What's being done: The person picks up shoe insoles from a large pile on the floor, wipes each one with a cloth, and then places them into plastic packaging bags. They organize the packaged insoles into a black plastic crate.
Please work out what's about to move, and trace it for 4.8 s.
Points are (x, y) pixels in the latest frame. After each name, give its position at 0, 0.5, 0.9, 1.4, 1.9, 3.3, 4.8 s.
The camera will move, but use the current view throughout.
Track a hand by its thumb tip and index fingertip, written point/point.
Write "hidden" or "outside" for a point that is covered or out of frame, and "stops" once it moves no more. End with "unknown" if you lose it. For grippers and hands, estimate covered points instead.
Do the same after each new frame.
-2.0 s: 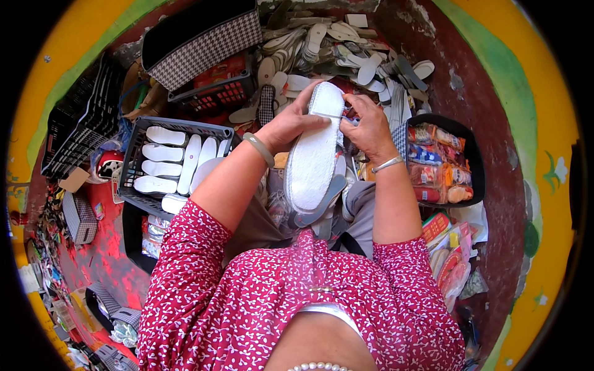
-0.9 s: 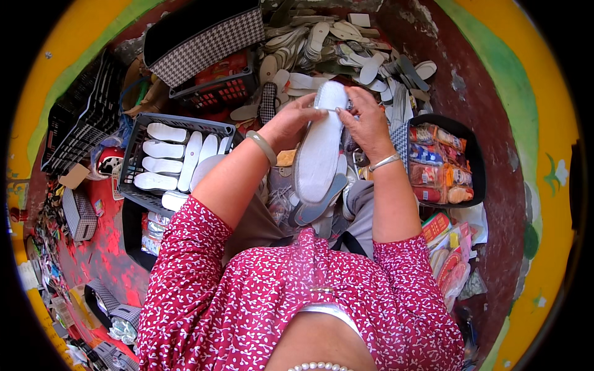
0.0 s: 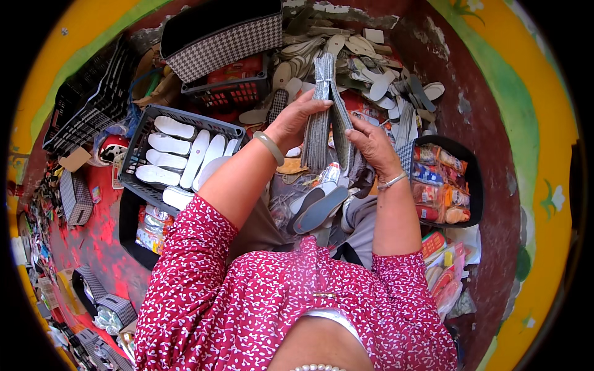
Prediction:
stack of white and green insoles: (319, 116) (323, 113) (319, 113) (274, 85) (295, 110) (318, 130) (322, 136)
olive and white insole pair: (342, 130) (341, 120) (335, 126) (334, 141) (393, 106) (445, 139) (419, 138)
green stitched insole pair: hidden hidden hidden (278, 85) (298, 107) (323, 126) (328, 134)
thin white string tie: (324, 81) (326, 88) (319, 87) (265, 59) (292, 80) (324, 96) (332, 105)
left hand: (329, 101)/(333, 96) (334, 113)/(337, 98) (328, 95)/(333, 93) (260, 60)/(282, 66) (293, 95)/(305, 96) (323, 115)/(329, 111) (328, 127)/(333, 119)
right hand: (347, 131)/(342, 111) (343, 136)/(347, 113) (350, 144)/(336, 119) (358, 163)/(347, 143) (393, 129)/(390, 112) (442, 157)/(443, 156) (402, 154)/(415, 151)

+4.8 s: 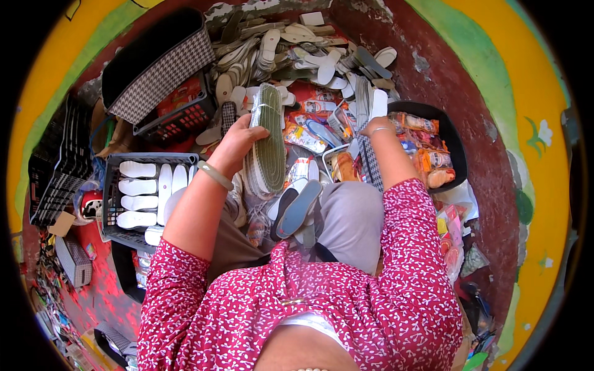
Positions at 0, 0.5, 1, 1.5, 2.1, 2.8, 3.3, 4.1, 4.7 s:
stack of white and green insoles: (265, 141) (271, 133) (270, 150) (271, 124) (277, 124) (272, 141) (269, 148) (275, 148) (252, 120)
olive and white insole pair: (379, 109) (368, 124) stops
green stitched insole pair: (270, 137) (274, 131) (276, 148) hidden hidden (275, 137) (274, 145) (278, 152) (253, 114)
gray wiping cloth: hidden hidden hidden hidden (319, 146) hidden hidden hidden (338, 153)
thin white string tie: (266, 107) (276, 98) (289, 110) (277, 117) (298, 109) (283, 100) (300, 99) (301, 106) hidden
left hand: (267, 130)/(272, 120) (269, 126)/(276, 113) (277, 144)/(284, 117) (269, 144)/(263, 130) (267, 143)/(266, 128) (269, 131)/(279, 112) (266, 140)/(279, 119) (272, 154)/(281, 122) (244, 110)/(248, 91)
right hand: (365, 132)/(379, 124) (305, 113)/(307, 103) (304, 112)/(307, 107) (279, 125)/(285, 117) (304, 104)/(305, 103) (299, 107)/(302, 104) (314, 102)/(317, 99) (305, 110)/(311, 107) (316, 110)/(316, 107)

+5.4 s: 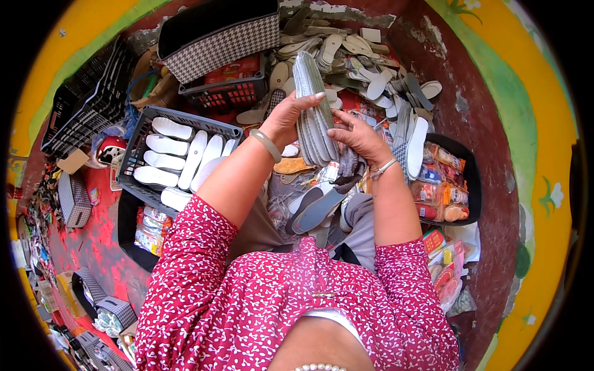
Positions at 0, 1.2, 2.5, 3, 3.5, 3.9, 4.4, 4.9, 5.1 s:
stack of white and green insoles: (312, 111) (317, 109) (319, 115) (323, 116) stops
green stitched insole pair: (321, 107) (412, 106) (418, 148) stops
gray wiping cloth: (351, 167) (407, 161) (342, 183) (346, 175) stops
left hand: (321, 96)/(322, 91) (324, 95)/(324, 90) (336, 104)/(327, 94) (326, 99)/(331, 100) (328, 100)/(333, 95) (310, 93)/(328, 96) (307, 83)/(335, 86) (328, 100)/(331, 95) (321, 97)/(331, 92)
right hand: (328, 132)/(328, 111) (416, 119)/(410, 121) (316, 152)/(334, 124) (335, 140)/(330, 120) (334, 144)/(335, 114) (344, 139)/(338, 117) (341, 140)/(338, 114) (328, 143)/(337, 114) (339, 137)/(338, 112)

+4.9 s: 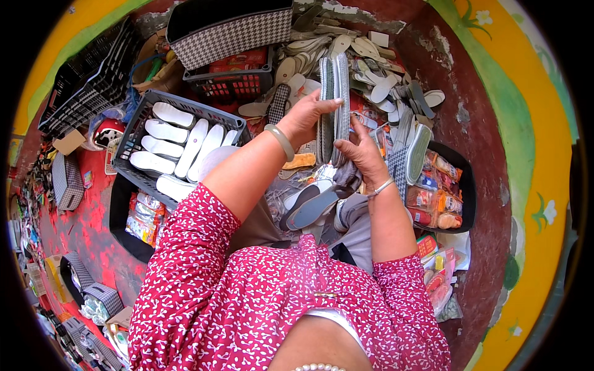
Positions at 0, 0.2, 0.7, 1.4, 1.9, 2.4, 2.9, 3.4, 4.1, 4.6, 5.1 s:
stack of white and green insoles: (333, 109) (334, 109) (330, 111) (327, 111) (330, 110) (335, 118) (327, 118) (338, 120) (338, 141) (324, 119) (302, 99)
white insole with purple sticker: hidden hidden hidden (344, 109) (363, 114) (455, 231) (418, 212) (421, 211) (429, 210) stops
gray wiping cloth: (346, 175) (351, 174) (347, 176) (348, 176) (364, 177) (419, 265) (402, 251) (432, 160) (372, 123) (343, 122) (324, 149)
left hand: (339, 99)/(342, 94) (332, 95)/(342, 92) (340, 96)/(344, 94) (334, 97)/(340, 93) (323, 94)/(342, 96) (329, 102)/(353, 103) (327, 100)/(346, 107) (339, 100)/(341, 96) (349, 123)/(355, 112) (327, 95)/(335, 91) (295, 78)/(303, 77)
right hand: (336, 141)/(345, 114) (348, 136)/(347, 112) (339, 142)/(344, 113) (340, 138)/(343, 115) (367, 139)/(362, 127) (451, 241)/(451, 234) (417, 225)/(413, 227) (477, 150)/(461, 138) (373, 123)/(380, 108) (343, 129)/(344, 113) (326, 163)/(321, 147)

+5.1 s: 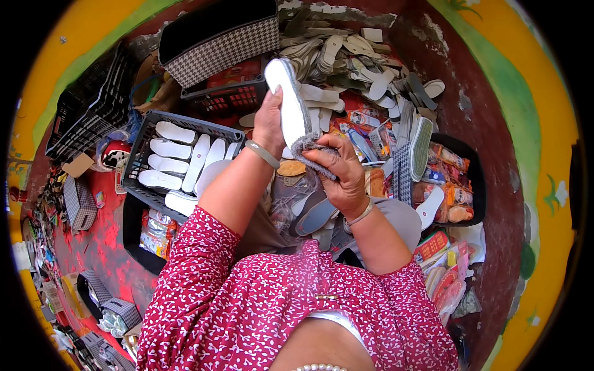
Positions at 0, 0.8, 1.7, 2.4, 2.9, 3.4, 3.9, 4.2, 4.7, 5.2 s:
stack of white and green insoles: (291, 107) (346, 131) (327, 140) (301, 92) (314, 119) (331, 143) (289, 103) (315, 114) (338, 152) (324, 111)
gray wiping cloth: (314, 156) (381, 129) (369, 178) (325, 169) (388, 125) (369, 120) (310, 149) (320, 142) (386, 122) (402, 128)
left hand: (282, 87)/(290, 85) (342, 140)/(344, 121) (322, 141)/(329, 133) (275, 79)/(301, 74) (308, 95)/(312, 94) (341, 123)/(345, 112) (281, 83)/(285, 75) (309, 94)/(314, 87) (345, 153)/(358, 130) (324, 114)/(332, 86)
right hand: (317, 169)/(309, 154) (386, 119)/(389, 104) (355, 145)/(359, 130) (328, 135)/(319, 131) (415, 110)/(399, 101) (369, 113)/(373, 95) (319, 164)/(307, 155) (327, 156)/(320, 148) (391, 127)/(391, 114) (410, 132)/(407, 114)

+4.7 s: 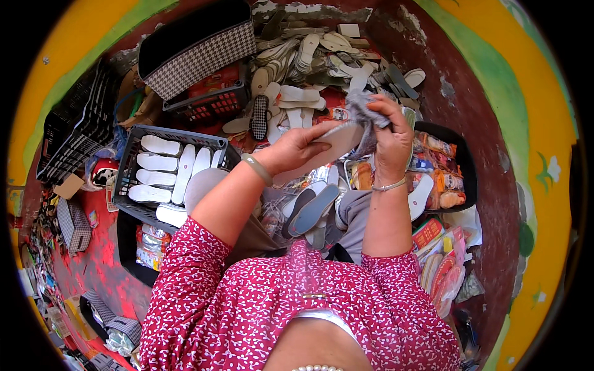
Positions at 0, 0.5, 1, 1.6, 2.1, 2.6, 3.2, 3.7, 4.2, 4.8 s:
stack of white and green insoles: (320, 150) (303, 111) (321, 113) (311, 132) (268, 106) (267, 101) (277, 95) (302, 110) (325, 133) (319, 131)
gray wiping cloth: (365, 115) (383, 120) (377, 119) (342, 106) (302, 143) (306, 163) (297, 179) (369, 111) (362, 103) (316, 119)
left hand: (328, 151)/(338, 126) (303, 114)/(308, 85) (309, 123)/(319, 101) (314, 112)/(318, 103) (253, 85)/(263, 80) (252, 84)/(253, 78) (255, 79)/(292, 76) (293, 94)/(304, 95) (323, 117)/(327, 117) (320, 126)/(323, 107)
right hand: (371, 119)/(369, 107) (391, 123)/(387, 106) (384, 124)/(381, 103) (347, 112)/(344, 92) (311, 154)/(300, 143) (302, 138)/(302, 130) (302, 142)/(284, 147) (394, 107)/(387, 91) (355, 110)/(363, 94) (328, 133)/(316, 116)

